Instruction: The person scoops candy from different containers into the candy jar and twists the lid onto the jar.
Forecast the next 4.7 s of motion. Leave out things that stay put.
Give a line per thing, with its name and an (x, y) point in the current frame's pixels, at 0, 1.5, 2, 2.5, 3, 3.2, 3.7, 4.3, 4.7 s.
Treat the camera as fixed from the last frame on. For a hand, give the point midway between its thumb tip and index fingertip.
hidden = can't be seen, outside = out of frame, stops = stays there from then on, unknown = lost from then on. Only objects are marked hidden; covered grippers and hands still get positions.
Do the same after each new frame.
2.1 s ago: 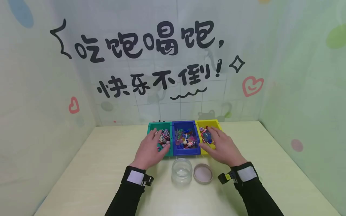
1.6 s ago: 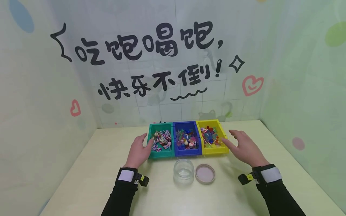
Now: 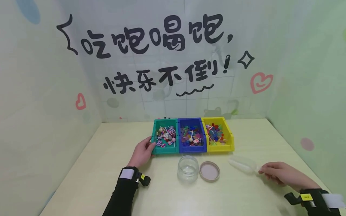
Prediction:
translucent plastic scoop: (247, 166) (179, 135) (171, 140) (164, 140) (163, 137) stops
right hand: (255, 169) (186, 137) (174, 136) (166, 140) (166, 147) (164, 143) stops

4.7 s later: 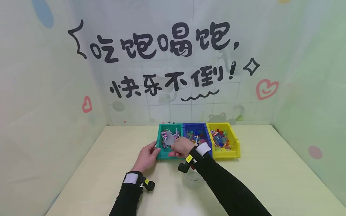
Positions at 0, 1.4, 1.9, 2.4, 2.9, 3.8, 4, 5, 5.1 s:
translucent plastic scoop: (170, 140) (183, 134) (194, 134) (202, 141) (214, 149) (213, 160) (213, 160) (214, 134) (214, 133)
scoopful of swirl lollipops: hidden (173, 129) (181, 130) (187, 138) (198, 148) (197, 171) (194, 175) stops
left hand: (157, 143) (157, 142) (157, 134) (178, 148) (190, 168) (191, 170) (191, 170) (168, 137) (162, 133)
right hand: (169, 146) (188, 143) (203, 140) (213, 145) (225, 151) (222, 155) (222, 154) (224, 140) (224, 138)

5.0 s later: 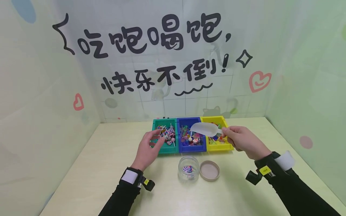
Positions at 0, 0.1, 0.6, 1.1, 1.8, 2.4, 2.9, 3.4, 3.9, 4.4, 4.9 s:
translucent plastic scoop: (207, 129) (207, 128) (203, 124) (201, 130) (198, 139) (194, 138) (189, 135) (187, 134) (187, 134) (188, 133) (191, 132)
left hand: (161, 133) (156, 129) (149, 131) (151, 134) stops
right hand: (217, 134) (216, 132) (213, 128) (207, 130) (199, 133) (197, 140) (190, 140) (186, 137) (185, 137) (187, 138) (192, 139)

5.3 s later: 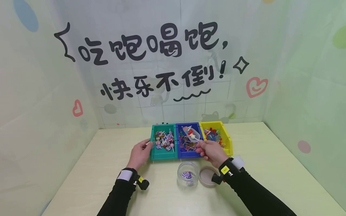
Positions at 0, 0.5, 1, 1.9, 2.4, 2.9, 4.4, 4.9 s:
translucent plastic scoop: (193, 135) (198, 133) (203, 135) (210, 147) (210, 155) (208, 161) stops
scoopful of red and cream lollipops: (190, 133) (194, 131) (199, 132) (204, 145) (203, 154) (202, 163) (187, 175) (187, 175)
left hand: (149, 139) (147, 133) (162, 144) (183, 169) stops
right hand: (195, 142) (202, 139) (210, 141) (221, 149) (221, 154) (217, 158) stops

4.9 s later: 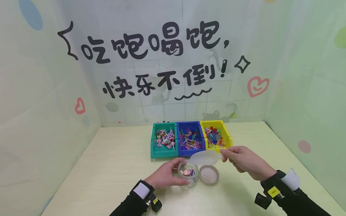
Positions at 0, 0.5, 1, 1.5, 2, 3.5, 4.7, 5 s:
translucent plastic scoop: (207, 157) (212, 142) (219, 133) (226, 129) (228, 131) (216, 142) (214, 139) (216, 137)
left hand: (185, 167) (172, 146) (156, 134) (149, 135) (151, 138) stops
right hand: (217, 154) (222, 147) (228, 139) (233, 134) (234, 135) (219, 144) stops

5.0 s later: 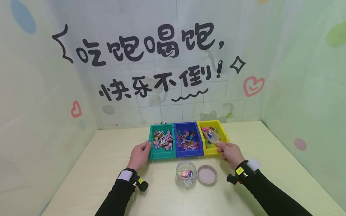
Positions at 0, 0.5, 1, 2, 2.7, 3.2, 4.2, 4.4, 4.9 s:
translucent plastic scoop: (213, 137) (216, 135) (218, 134) (221, 131) (212, 142) (207, 152) (205, 157) (205, 155) (224, 150)
scoopful of pink and blue lollipops: (210, 133) (212, 131) (214, 130) (214, 129) (206, 142) (201, 153) (184, 171) stops
left hand: (149, 140) (148, 140) (141, 135) (167, 148) (182, 166) stops
right hand: (215, 143) (219, 142) (224, 139) (230, 136) (226, 144) (220, 149) (215, 152) (217, 150) (236, 153)

